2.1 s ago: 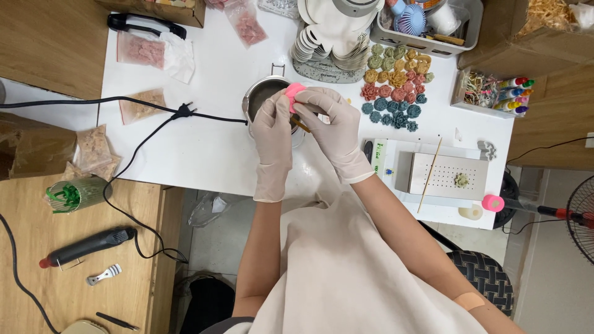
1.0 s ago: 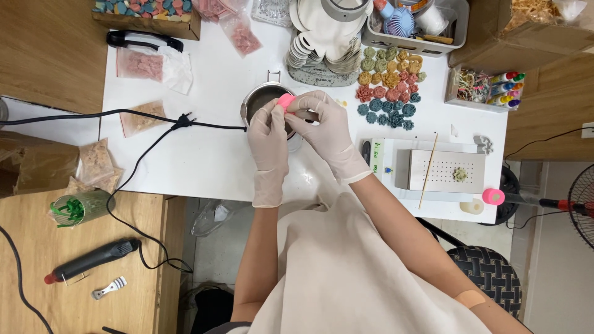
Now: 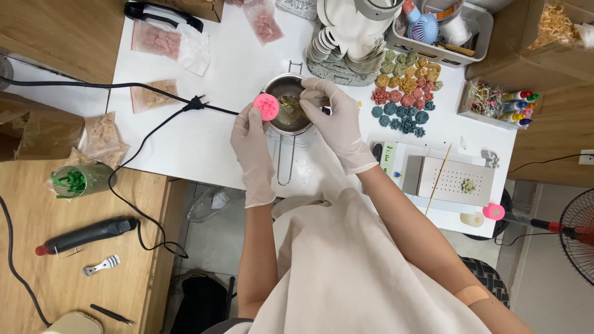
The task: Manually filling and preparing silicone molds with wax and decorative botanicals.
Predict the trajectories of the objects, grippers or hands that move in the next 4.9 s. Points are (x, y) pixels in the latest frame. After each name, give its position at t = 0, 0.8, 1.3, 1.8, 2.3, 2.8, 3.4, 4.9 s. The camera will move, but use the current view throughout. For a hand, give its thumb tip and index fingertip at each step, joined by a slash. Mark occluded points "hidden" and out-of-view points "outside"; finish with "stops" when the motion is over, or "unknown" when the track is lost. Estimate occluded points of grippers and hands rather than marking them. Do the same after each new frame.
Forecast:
pink silicone mold with petal pattern: (266, 107) (274, 110) (329, 132) (394, 198) (400, 201) (406, 209) (424, 226) (520, 195)
left hand: (254, 110)/(259, 103) (262, 113)/(264, 106) (318, 124)/(322, 124) (386, 185)/(385, 184) (391, 190)/(389, 188) (395, 195)/(394, 197) (410, 209)/(409, 214) (426, 201)/(426, 202)
right hand: (305, 103)/(305, 84) (316, 105)/(310, 93) (333, 160)/(348, 111) (389, 214)/(403, 185) (396, 218)/(409, 189) (407, 222)/(419, 200) (427, 238)/(441, 219) (505, 202)/(524, 188)

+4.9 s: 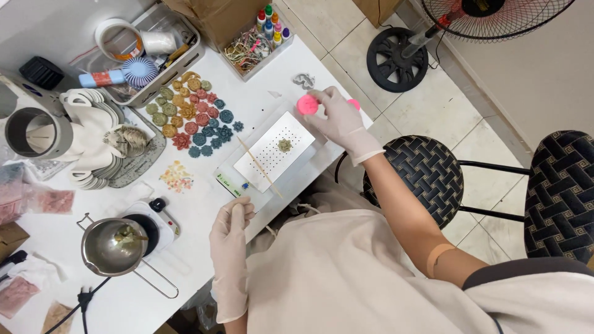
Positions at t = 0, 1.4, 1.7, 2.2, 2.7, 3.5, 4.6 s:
pink silicone mold with petal pattern: (307, 105) (332, 94) stops
pink silicone mold with deep round cavity: (354, 105) (359, 98) (315, 101) (266, 156) (261, 161) (265, 154) (259, 151)
olive green wax rose: hidden (360, 98) (316, 101) hidden hidden (267, 157) (261, 155)
left hand: (239, 208)/(248, 201) (267, 181)/(274, 176) (284, 159)/(280, 151) (266, 155)/(253, 146) (261, 162)/(245, 151) (252, 162)/(252, 154) (247, 159)/(247, 152)
right hand: (305, 122)/(307, 94) (353, 108)/(362, 89) (314, 116)/(316, 85) (277, 170)/(255, 144) (270, 155)/(259, 148) (275, 142)/(264, 144) (277, 151)/(264, 135)

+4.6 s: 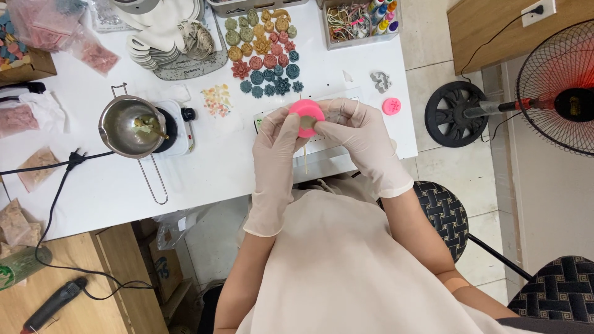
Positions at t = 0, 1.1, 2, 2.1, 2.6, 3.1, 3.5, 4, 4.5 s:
left hand: (292, 118)/(294, 112) (285, 114)/(296, 110) (286, 111)/(298, 108) (285, 111)/(298, 107) (285, 109)/(298, 108) (287, 108)/(299, 103) stops
right hand: (322, 127)/(319, 106) (320, 124)/(314, 111) (319, 121)/(313, 112) (319, 120)/(313, 112) (317, 119)/(310, 115) (317, 115)/(311, 111) stops

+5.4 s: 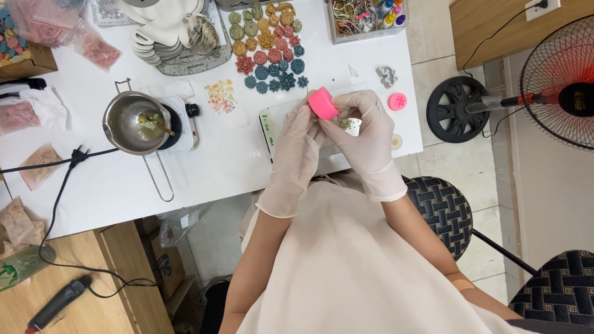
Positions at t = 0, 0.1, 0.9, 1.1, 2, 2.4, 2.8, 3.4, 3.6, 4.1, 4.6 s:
pink silicone mold with deep round cavity: (322, 103) (327, 100) (364, 100) (354, 103) (257, 126) (247, 131) (241, 135) (363, 126) (363, 116) (375, 112) (375, 112)
olive green wax rose: (314, 112) (315, 112) (315, 117) (306, 119) (120, 116) (116, 125) (116, 126) (110, 134) (132, 129) (321, 122) (361, 114)
left hand: (305, 108)/(313, 94) (303, 110)/(313, 97) (302, 108)/(318, 98) (294, 110)/(309, 100) (132, 122)/(129, 109) (130, 134)/(130, 118) (127, 137)/(125, 119) (100, 125)/(114, 124) (100, 113)/(138, 110) (286, 98)/(323, 101) (329, 96)/(353, 94)
right hand: (324, 122)/(334, 103) (327, 117)/(338, 100) (375, 105)/(372, 100) (366, 106)/(362, 101) (267, 128)/(268, 118) (256, 134)/(260, 126) (248, 137)/(255, 128) (373, 131)/(378, 124) (372, 118)/(377, 116) (369, 119)/(380, 92) (361, 129)/(358, 104)

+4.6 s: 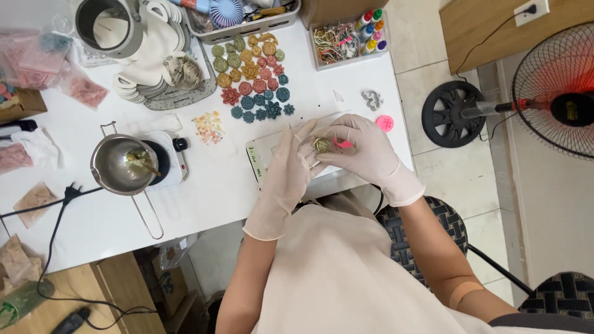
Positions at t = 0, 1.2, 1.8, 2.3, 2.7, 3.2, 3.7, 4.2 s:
pink silicone mold with deep round cavity: (344, 143) (344, 143) (344, 143) (344, 143) (344, 143) (342, 135) (332, 129) (184, 154)
olive green wax rose: (321, 145) (293, 83) (288, 86) stops
left hand: (287, 130)/(317, 121) (255, 187)/(266, 167) (262, 176)/(273, 157) (268, 172)/(279, 155) (328, 164)/(310, 139) (342, 155)/(327, 125) (322, 133)/(317, 119) (183, 156)/(180, 144)
right hand: (322, 159)/(317, 135) (293, 88)/(291, 75) (294, 93)/(288, 76) (293, 111)/(290, 82) (297, 95)/(302, 73) (350, 154)/(340, 126) (330, 146)/(334, 111) (188, 179)/(179, 163)

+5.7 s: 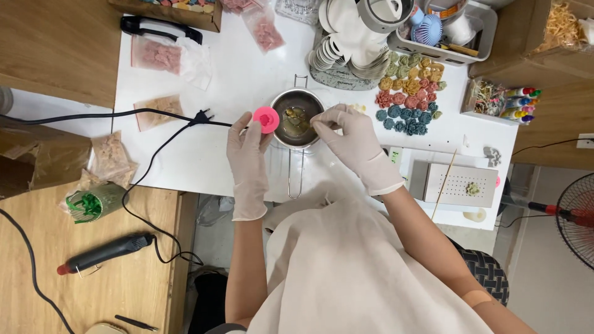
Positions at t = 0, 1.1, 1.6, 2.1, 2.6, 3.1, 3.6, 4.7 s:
pink silicone mold with deep round cavity: (265, 120) (303, 113) (301, 115) (303, 115) (310, 113) (279, 110) (270, 112) (294, 113)
left hand: (255, 124)/(251, 116) (292, 120)/(288, 106) (282, 116)/(289, 109) (287, 115)/(293, 108) (297, 116)/(300, 109) (269, 109)/(265, 105) (261, 114)/(257, 101) (274, 109)/(283, 108)
right hand: (318, 126)/(316, 121) (314, 127)/(318, 109) (314, 129)/(318, 113) (314, 125)/(315, 113) (313, 132)/(318, 121) (317, 118)/(317, 110) (314, 119)/(314, 112) (300, 124)/(303, 109)

